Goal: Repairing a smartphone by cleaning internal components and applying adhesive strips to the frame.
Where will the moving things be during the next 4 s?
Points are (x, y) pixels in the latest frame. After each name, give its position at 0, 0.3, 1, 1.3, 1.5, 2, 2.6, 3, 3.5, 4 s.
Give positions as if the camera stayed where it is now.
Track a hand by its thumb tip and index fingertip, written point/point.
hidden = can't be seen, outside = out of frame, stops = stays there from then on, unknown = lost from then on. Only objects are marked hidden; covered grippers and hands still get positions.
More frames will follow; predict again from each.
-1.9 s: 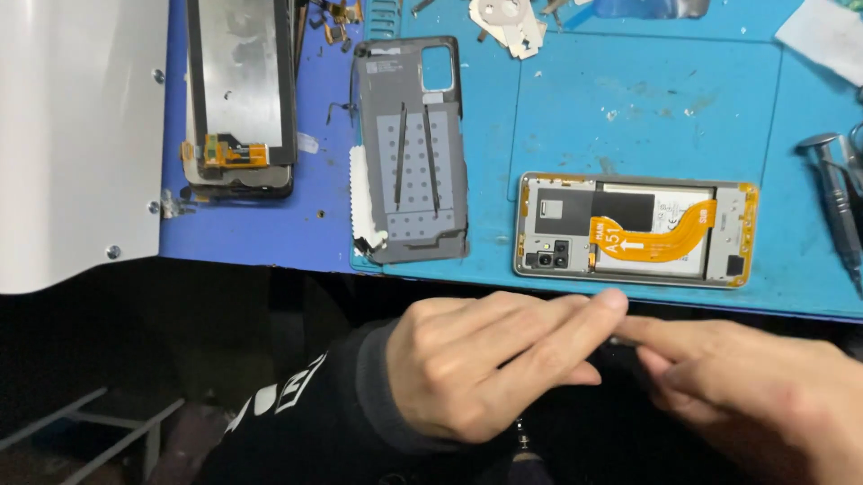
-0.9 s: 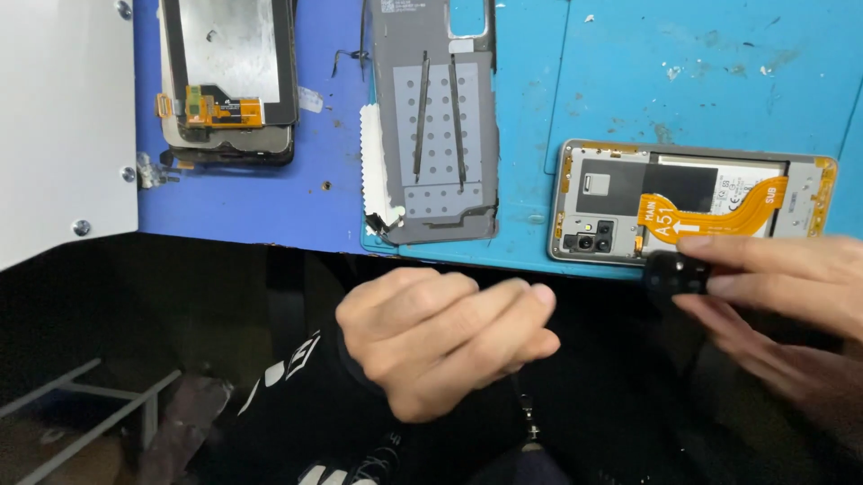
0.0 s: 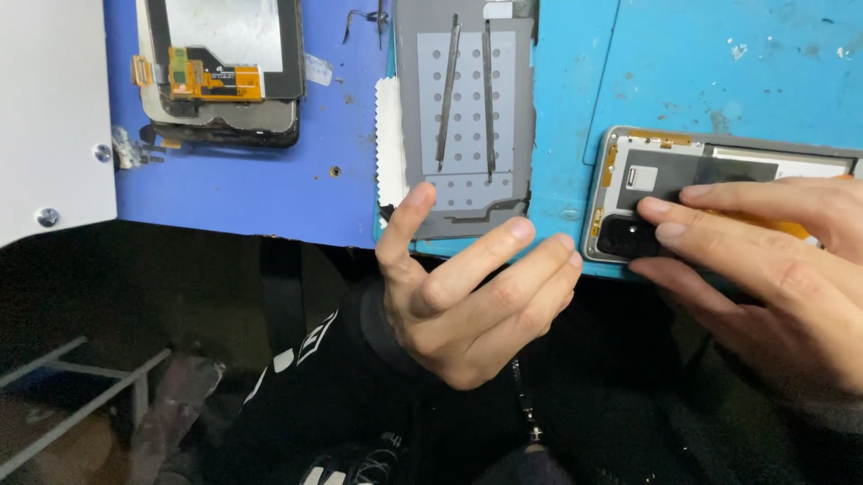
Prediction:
black camera lens cover: (628, 237) (622, 241) (647, 238) (655, 243) (662, 248) (687, 235) (678, 235) (682, 254) (658, 275) (660, 280)
opened smartphone with orange flex cable: (728, 202) (728, 202) (728, 202) (761, 210) (767, 215) (746, 204) (746, 211) (783, 217) (774, 240) (772, 243)
left hand: (562, 280)/(572, 271) (570, 273)/(586, 261) (588, 278)/(606, 269) (599, 265)/(611, 263) (601, 266)/(608, 270) (607, 280)/(634, 251) (620, 293)/(657, 259) (609, 278)/(632, 265) (603, 288)/(621, 277) (599, 294)/(623, 279)
right hand: (638, 261)/(665, 211) (637, 259)/(657, 212) (750, 263)/(755, 244) (671, 286)/(654, 259) (670, 276)/(662, 252) (775, 291)/(792, 251) (777, 288)/(788, 255) (701, 315)/(689, 280) (700, 328)/(684, 313) (675, 313)/(644, 301)

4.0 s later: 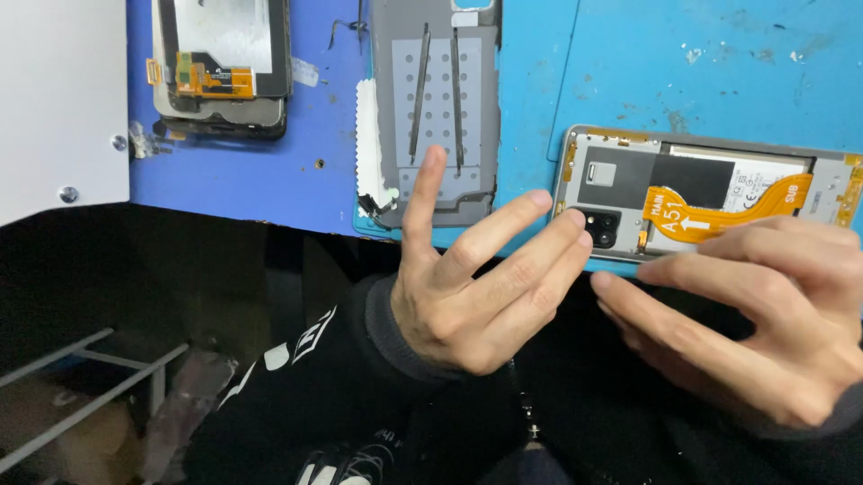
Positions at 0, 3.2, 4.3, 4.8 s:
black camera lens cover: (597, 228) (643, 21) stops
opened smartphone with orange flex cable: (708, 202) hidden (717, 2) outside
left hand: (561, 259)/(581, 244) (346, 194)/(333, 163) (341, 230)/(353, 200) (342, 211)/(337, 173)

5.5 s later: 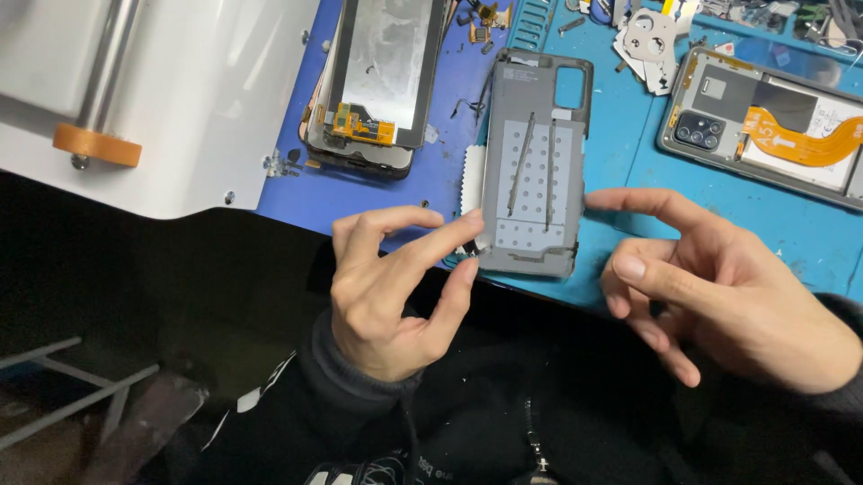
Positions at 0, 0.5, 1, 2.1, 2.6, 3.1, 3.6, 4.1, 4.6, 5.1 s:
gray phone back cover: (535, 164) (551, 180) (669, 247) (725, 283) (716, 284) (712, 284) stops
thin black adhesive strip: (550, 172) (571, 177) (700, 241) (729, 280) (717, 286) (715, 284) (711, 290) (714, 285) (717, 271) (718, 273)
thin black adhesive strip: (520, 164) (534, 178) (660, 261) (703, 311) stops
left hand: (466, 262)/(474, 224) (492, 290)/(506, 262) (523, 278)/(546, 249) (742, 350)/(756, 326) (675, 317)/(680, 296) (674, 312)/(674, 296) (668, 308)/(675, 295) (696, 328)/(711, 317) (690, 336)/(695, 322) (692, 340)/(690, 328)
right hand: (623, 261)/(597, 205) (641, 236)/(627, 202) (811, 273)/(800, 245) (841, 363)/(787, 303) (856, 360)/(771, 331) (831, 355)/(778, 310) (809, 369)/(770, 322) (829, 375)/(790, 312) (827, 344)/(787, 282) (855, 340)/(780, 306)

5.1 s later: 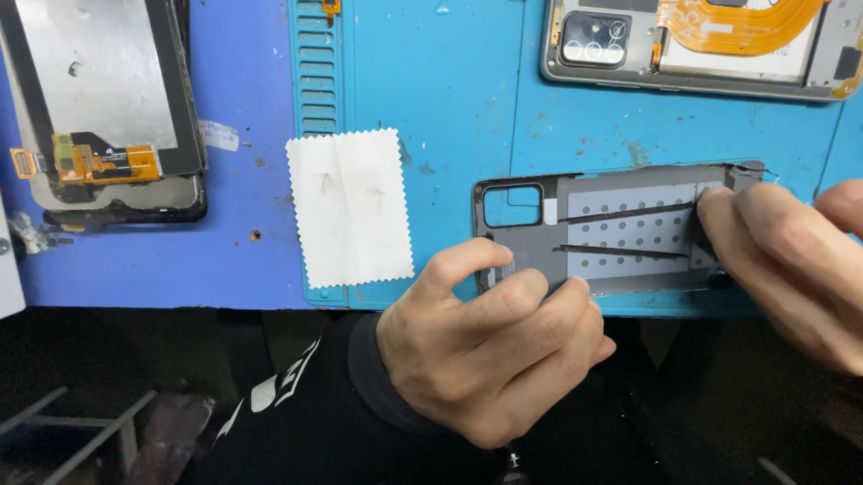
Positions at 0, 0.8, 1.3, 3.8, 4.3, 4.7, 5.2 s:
gray phone back cover: (618, 232) (613, 237) (614, 236) (633, 266) stops
thin black adhesive strip: (631, 213) (627, 215) (634, 217) (741, 321) (851, 406) (828, 307) (777, 203)
left hand: (591, 331)/(586, 318) (583, 335)/(579, 319) (581, 338)/(569, 322) (650, 340)/(641, 315) (751, 433)/(760, 411) (739, 382)/(758, 367) unknown
right hand: (810, 245)/(721, 220) (836, 227)/(712, 223) (787, 255)/(721, 239) unknown

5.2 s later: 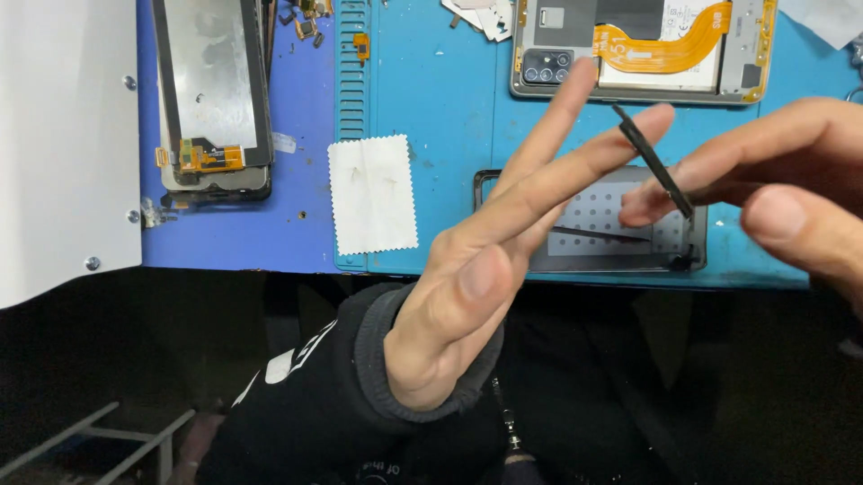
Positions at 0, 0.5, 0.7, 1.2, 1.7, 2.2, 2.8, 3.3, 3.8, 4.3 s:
gray phone back cover: (591, 220) (591, 220) (591, 220) (591, 220) (591, 220) (591, 220) (591, 220) (591, 220) (591, 220) (562, 227)
thin black adhesive strip: (654, 162) (687, 201) (679, 209) (667, 211) (664, 201) (669, 204) (688, 248) (684, 273) (685, 266) (645, 243)
left hand: (499, 278)/(597, 186) (481, 338)/(622, 211) (491, 307)/(614, 200) (491, 263)/(614, 185) (496, 267)/(620, 186) (511, 290)/(613, 193) (531, 275)/(568, 185) (630, 303)/(642, 307) (565, 303)/(572, 304) (522, 272)/(518, 227)
right hand: (764, 201)/(708, 170) (729, 229)/(711, 190) (735, 203)/(701, 198) (706, 224)/(674, 218) (700, 226)/(667, 219) (699, 215)/(692, 196) (758, 284)/(738, 255) (775, 298)/(737, 282) (756, 297)/(718, 269) (684, 253)/(677, 225)

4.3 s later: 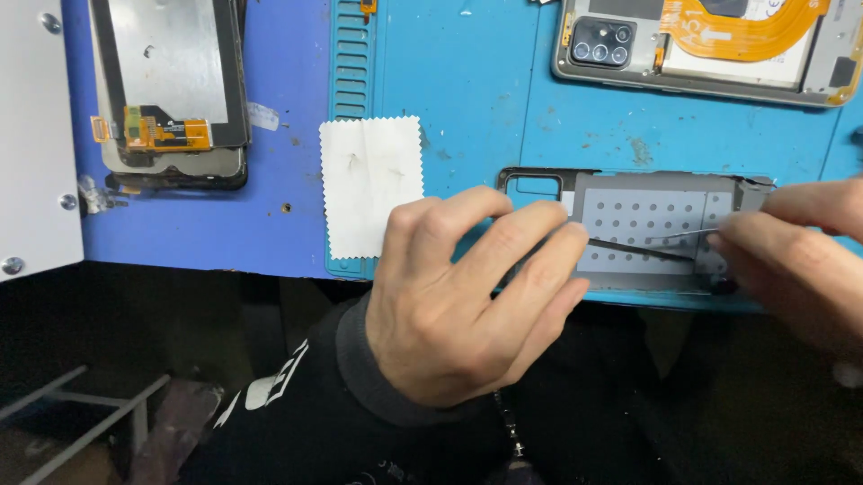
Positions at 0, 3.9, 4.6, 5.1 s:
gray phone back cover: (631, 232) (635, 217) (620, 214) (623, 216)
thin black adhesive strip: (685, 234) (625, 161) (656, 181) (648, 180)
left hand: (567, 279)/(573, 228) (612, 294)/(586, 174) (616, 288)/(581, 183) (614, 289)/(585, 184)

